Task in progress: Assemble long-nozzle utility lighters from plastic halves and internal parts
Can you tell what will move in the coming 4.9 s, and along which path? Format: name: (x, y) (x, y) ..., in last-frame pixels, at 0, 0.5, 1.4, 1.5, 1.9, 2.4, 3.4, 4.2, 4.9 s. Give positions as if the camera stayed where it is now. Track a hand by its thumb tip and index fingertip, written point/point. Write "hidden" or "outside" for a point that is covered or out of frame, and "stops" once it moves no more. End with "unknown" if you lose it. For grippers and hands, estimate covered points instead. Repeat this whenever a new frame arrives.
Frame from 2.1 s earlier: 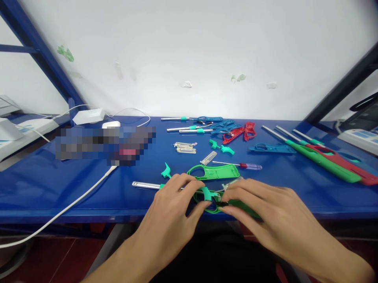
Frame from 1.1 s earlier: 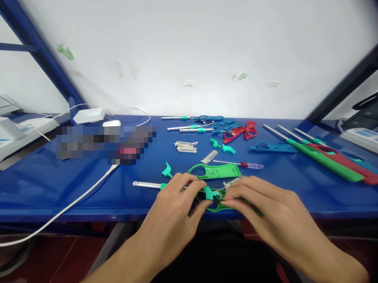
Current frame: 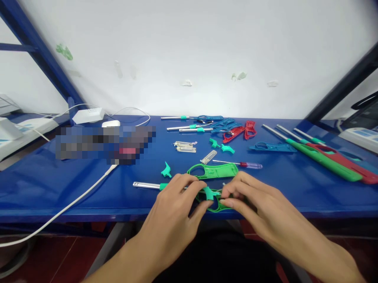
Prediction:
teal plastic trigger: (209, 193) (210, 193) (216, 198) (217, 198) (217, 200) (217, 198) (214, 194) (216, 194) (218, 195)
left hand: (205, 197)/(209, 189) (207, 196)/(209, 188) (209, 197)/(214, 191) (208, 197)/(216, 191) (210, 199)/(216, 192) (204, 194)/(216, 193) (196, 183)/(210, 188) (194, 184)/(213, 188) (202, 196)/(214, 195)
right hand: (225, 197)/(225, 204) (229, 198)/(226, 199) (226, 200)/(231, 206) (226, 201)/(231, 207) (227, 202)/(231, 203) (228, 201)/(229, 200) (226, 200)/(223, 199) (227, 199)/(226, 198) (233, 197)/(225, 197)

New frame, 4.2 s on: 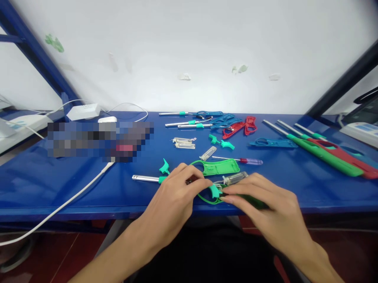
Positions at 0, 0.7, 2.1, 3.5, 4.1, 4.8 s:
teal plastic trigger: (215, 191) (217, 192) (222, 195) stops
clear plastic fuel tank: (235, 178) (235, 178) (237, 179) (242, 189) stops
left hand: (193, 181)/(212, 184) (201, 193)/(213, 192) (220, 204)/(220, 190) (220, 204)/(219, 196) (220, 205)/(219, 199) (217, 203)/(220, 196)
right hand: (227, 195)/(225, 195) (233, 194)/(224, 194) (242, 182)/(234, 173) (250, 193)/(241, 192) (254, 197)/(235, 189) (263, 198)/(235, 191)

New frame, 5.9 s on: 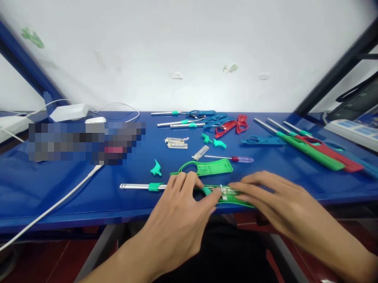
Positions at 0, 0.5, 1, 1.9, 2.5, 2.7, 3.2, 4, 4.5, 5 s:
green lighter body with metal nozzle: (200, 192) (199, 192) (200, 192) (200, 192) (199, 192) (197, 192) (191, 191) stops
green plastic cover half: (207, 167) (207, 167) (207, 167) (207, 167) (207, 167) (207, 167) (207, 167) (197, 159) (214, 173) (218, 192)
teal plastic trigger: (207, 191) (207, 192) (207, 191) (207, 192) (211, 198) (208, 189) (206, 193) stops
left hand: (203, 203)/(220, 192) (204, 203)/(220, 192) (205, 202)/(220, 193) (196, 204)/(219, 192) (209, 203)/(216, 191) (208, 202)/(214, 194) (176, 180)/(187, 179) (163, 174)/(177, 161) (172, 175)/(185, 162) (182, 188)/(193, 183)
right hand: (249, 197)/(229, 189) (253, 196)/(230, 189) (254, 197)/(228, 190) (261, 200)/(219, 187) (248, 193)/(230, 185) (268, 179)/(246, 177) (255, 165)/(247, 162) (223, 164)/(214, 161) (234, 182)/(224, 165) (236, 200)/(226, 184)

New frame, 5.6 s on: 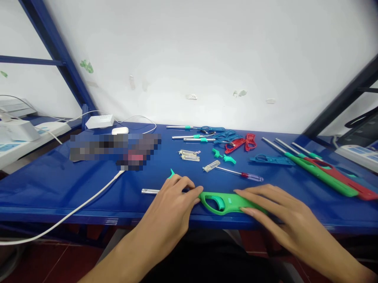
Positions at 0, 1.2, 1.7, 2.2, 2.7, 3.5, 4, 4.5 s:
left hand: (195, 195)/(206, 191) (179, 198)/(202, 185) (183, 198)/(203, 185) (191, 196)/(202, 195) (184, 195)/(203, 193) (183, 197)/(207, 186) (205, 199)/(210, 197) (204, 198)/(208, 195)
right hand: (247, 209)/(234, 195) (245, 207)/(232, 192) (246, 205)/(233, 190) (244, 206)/(232, 192) (241, 208)/(232, 195) (233, 207)/(228, 196) (233, 210)/(224, 200) (228, 211)/(220, 196)

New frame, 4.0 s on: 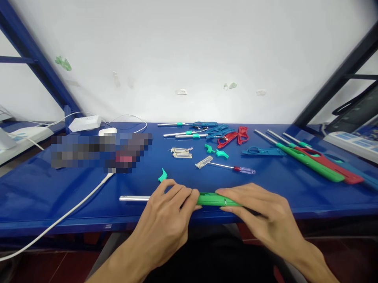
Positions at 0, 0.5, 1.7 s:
green lighter body with metal nozzle: (200, 200) (200, 200) (192, 205)
green plastic cover half: (220, 199) (219, 201) (191, 227)
right hand: (226, 206)/(216, 196) (220, 207)/(211, 193) (196, 242)/(179, 220)

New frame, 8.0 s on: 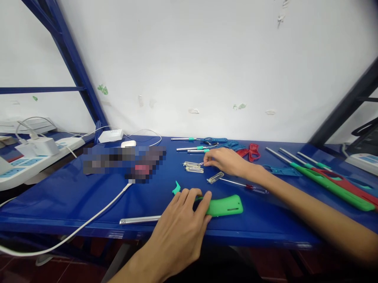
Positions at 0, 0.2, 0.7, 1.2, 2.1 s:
right hand: (205, 166)/(204, 161) (206, 167)/(205, 162) (207, 159)/(209, 163) (205, 154)/(210, 155) (237, 186)/(236, 180)

